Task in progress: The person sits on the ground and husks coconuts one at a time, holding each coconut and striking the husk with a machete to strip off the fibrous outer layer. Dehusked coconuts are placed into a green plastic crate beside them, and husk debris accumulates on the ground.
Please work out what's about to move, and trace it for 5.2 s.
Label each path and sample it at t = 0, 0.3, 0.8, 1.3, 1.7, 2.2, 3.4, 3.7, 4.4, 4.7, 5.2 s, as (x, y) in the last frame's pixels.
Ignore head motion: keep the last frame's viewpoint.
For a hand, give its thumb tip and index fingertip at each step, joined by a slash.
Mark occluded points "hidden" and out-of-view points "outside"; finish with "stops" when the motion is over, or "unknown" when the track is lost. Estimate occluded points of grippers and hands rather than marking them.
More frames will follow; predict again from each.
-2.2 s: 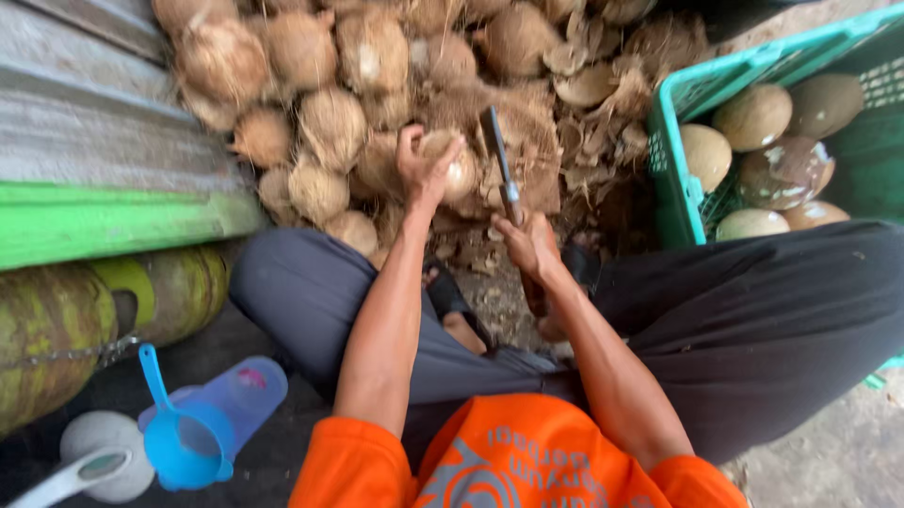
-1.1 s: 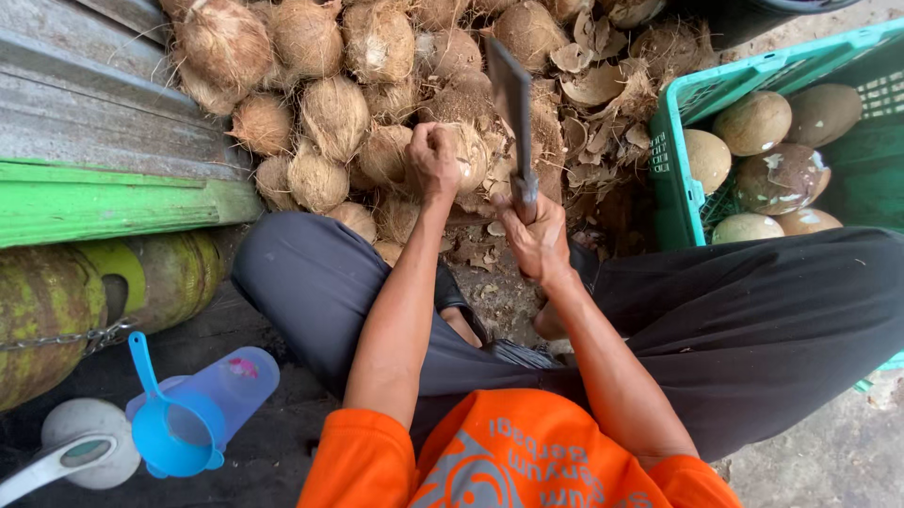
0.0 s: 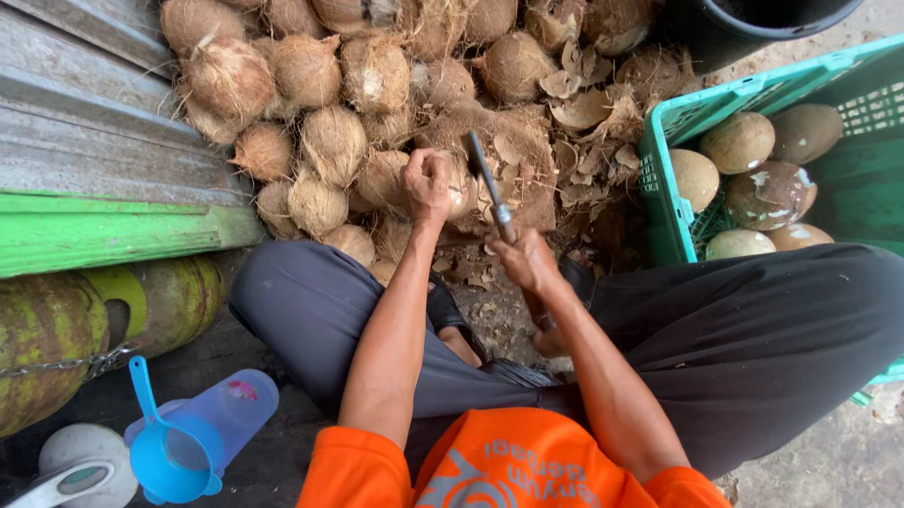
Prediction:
machete with wooden handle: (500, 213) (510, 209) (519, 201) (519, 201) (505, 216) (513, 213) (510, 211) (556, 190) (533, 190) (489, 217) (500, 224)
left hand: (439, 149)/(444, 159) (439, 154)/(438, 149) (449, 152)/(442, 148) (447, 156)/(427, 135) (446, 151)/(441, 143) (444, 150)/(442, 147) (444, 162)/(414, 164) (451, 164)/(411, 149) (434, 145)/(435, 166) (428, 148)/(431, 165) (442, 161)/(441, 174)
right hand: (490, 243)/(496, 261) (491, 240)/(504, 248) (494, 221)/(502, 236) (500, 226)/(510, 239) (493, 238)/(509, 251) (499, 230)/(518, 248) (502, 237)/(504, 242) (530, 207)/(541, 223) (507, 218)/(514, 242) (475, 237)/(498, 258) (487, 254)/(496, 268)

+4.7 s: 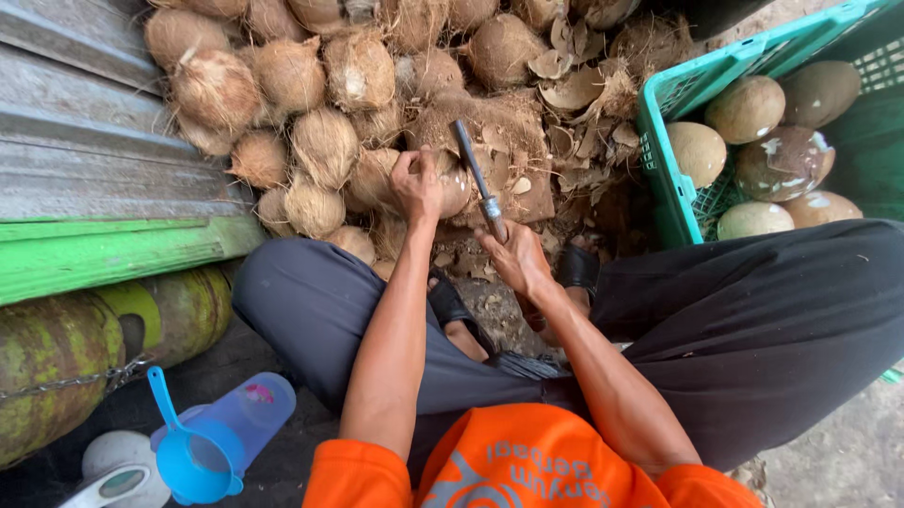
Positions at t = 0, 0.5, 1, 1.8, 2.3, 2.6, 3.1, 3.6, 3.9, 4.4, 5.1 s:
machete with wooden handle: (490, 207) (502, 213) (500, 213) (520, 197) (509, 196) (505, 203) (504, 198) (517, 183) (493, 210) (511, 211) (506, 209)
pale partly shelled coconut: (444, 183) (453, 187) (439, 182) (464, 170) (458, 174) (455, 175) (450, 176) (451, 178) (446, 184) (451, 181) (453, 187)
left hand: (425, 141)/(430, 158) (440, 153)/(441, 166) (419, 145)/(422, 166) (448, 126)/(445, 156) (450, 135)/(443, 153) (443, 136)/(438, 157) (439, 141)/(435, 159) (434, 146)/(434, 164) (434, 146)/(432, 163) (437, 154)/(436, 171) (430, 151)/(438, 159)
right hand: (477, 228)/(502, 248) (492, 244)/(501, 258) (493, 238)/(509, 252) (503, 215)/(513, 236) (494, 224)/(514, 244) (500, 234)/(504, 245) (489, 218)/(501, 236) (500, 213)/(514, 231) (490, 226)/(504, 241) (501, 245)/(510, 259) (495, 235)/(510, 252)

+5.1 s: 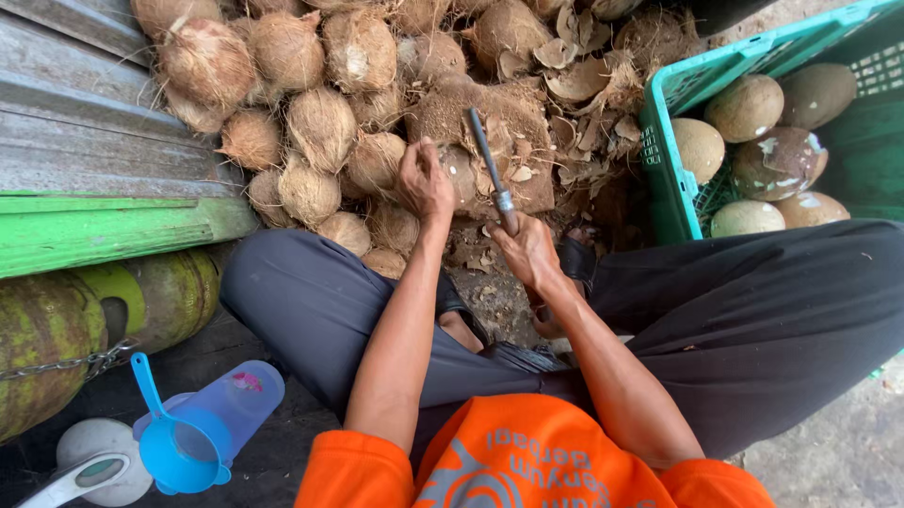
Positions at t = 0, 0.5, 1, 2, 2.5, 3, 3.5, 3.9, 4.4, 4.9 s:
machete with wooden handle: (503, 200) (509, 199) (502, 199) (512, 198) (498, 202) (504, 201) (526, 180) (509, 191) (512, 187) (497, 203)
left hand: (427, 138)/(435, 147) (440, 144)/(431, 133) (438, 149)/(433, 141) (427, 145)/(426, 139) (439, 143)/(432, 138) (433, 150)/(426, 143) (433, 142)/(423, 144) (424, 134)/(423, 143) (424, 139)/(420, 147) (429, 143)/(405, 153)
right hand: (491, 226)/(505, 244) (492, 220)/(512, 238) (494, 222)/(499, 228) (500, 221)/(506, 231) (490, 221)/(505, 235) (493, 235)/(508, 249) (507, 214)/(517, 228) (494, 220)/(503, 232) (498, 221)/(501, 230) (480, 227)/(487, 238)

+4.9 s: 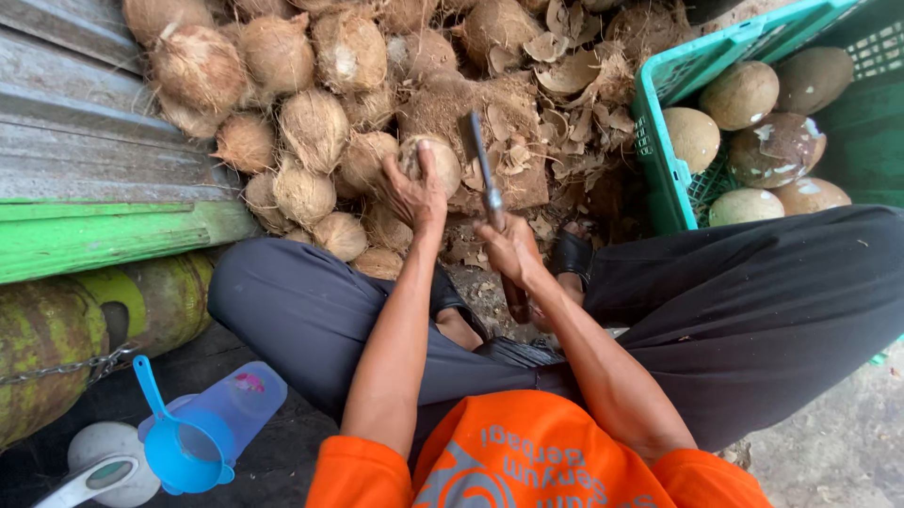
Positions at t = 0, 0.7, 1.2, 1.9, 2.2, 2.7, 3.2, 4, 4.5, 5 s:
machete with wooden handle: (493, 199) (537, 176) (516, 168) (489, 183) (484, 193) (489, 190) (500, 184) (501, 173) (489, 187) (490, 196)
left hand: (424, 141)/(401, 152) (418, 135)/(394, 145) (410, 122)/(410, 131) (418, 121)/(423, 138) (415, 131)/(418, 146) (417, 130)/(422, 144) (420, 128)/(421, 137) (426, 137)/(422, 139) stops
right hand: (477, 223)/(485, 235) (540, 203)/(535, 205) (501, 194)/(513, 206) (475, 207)/(490, 228) (474, 218)/(485, 230) (475, 214)/(479, 214) (479, 205)/(482, 216) (486, 204)/(495, 217) (474, 215)/(494, 235) (475, 220)/(489, 236)

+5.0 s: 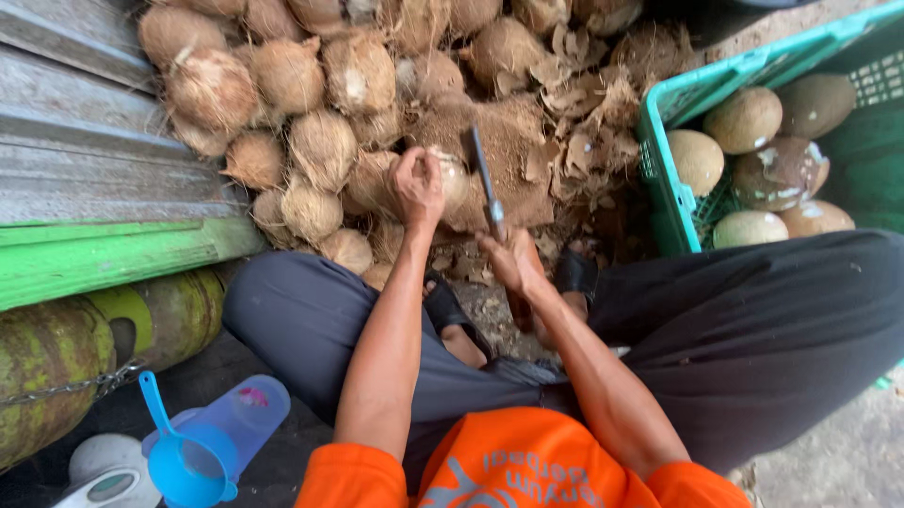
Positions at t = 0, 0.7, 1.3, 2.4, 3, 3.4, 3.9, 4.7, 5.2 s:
machete with wooden handle: (494, 212) (511, 197) (496, 206) (497, 207) (513, 200) (509, 195) (509, 194) (497, 210) (515, 193)
left hand: (433, 149)/(430, 153) (462, 175)/(427, 147) (423, 146)/(426, 155) (443, 164)/(413, 153) (438, 153)/(430, 159) (435, 155)/(426, 159) (431, 155)/(426, 159) (429, 152)/(409, 154) (429, 149)/(427, 151)
right hand: (479, 235)/(493, 251) (494, 221)/(505, 236) (485, 229)/(499, 245) (485, 230)/(497, 245) (493, 220)/(499, 235) (494, 224)/(505, 239) (496, 223)/(508, 238) (479, 229)/(489, 248) (498, 218)/(515, 236)

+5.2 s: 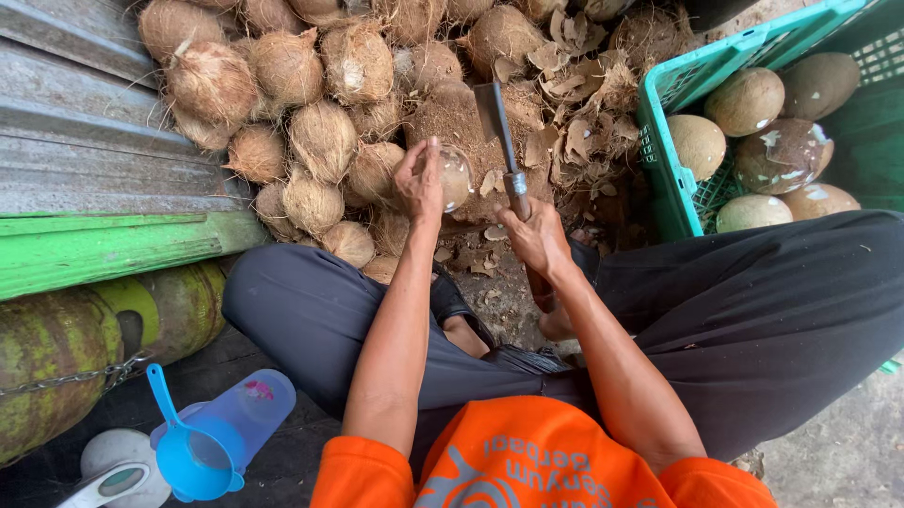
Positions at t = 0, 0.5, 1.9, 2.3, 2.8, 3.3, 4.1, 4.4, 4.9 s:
machete with wooden handle: (516, 183) (525, 178) (518, 190) (509, 200) (500, 207) (494, 210) (500, 204) (502, 199) (521, 185)
left hand: (429, 142)/(427, 144) (439, 138)/(439, 144) (444, 147)/(448, 160) (434, 147)/(436, 153) (427, 154)/(430, 159) (436, 148)/(425, 158) (432, 135)/(434, 149) (442, 140)/(432, 154) (444, 153)/(434, 155)
right hand: (500, 209)/(517, 227) (501, 206)/(510, 223) (503, 220)/(518, 234) (494, 224)/(506, 242) (489, 229)/(505, 243) (482, 230)/(495, 247) (490, 223)/(503, 242) (494, 232)/(506, 244) (500, 214)/(510, 232)

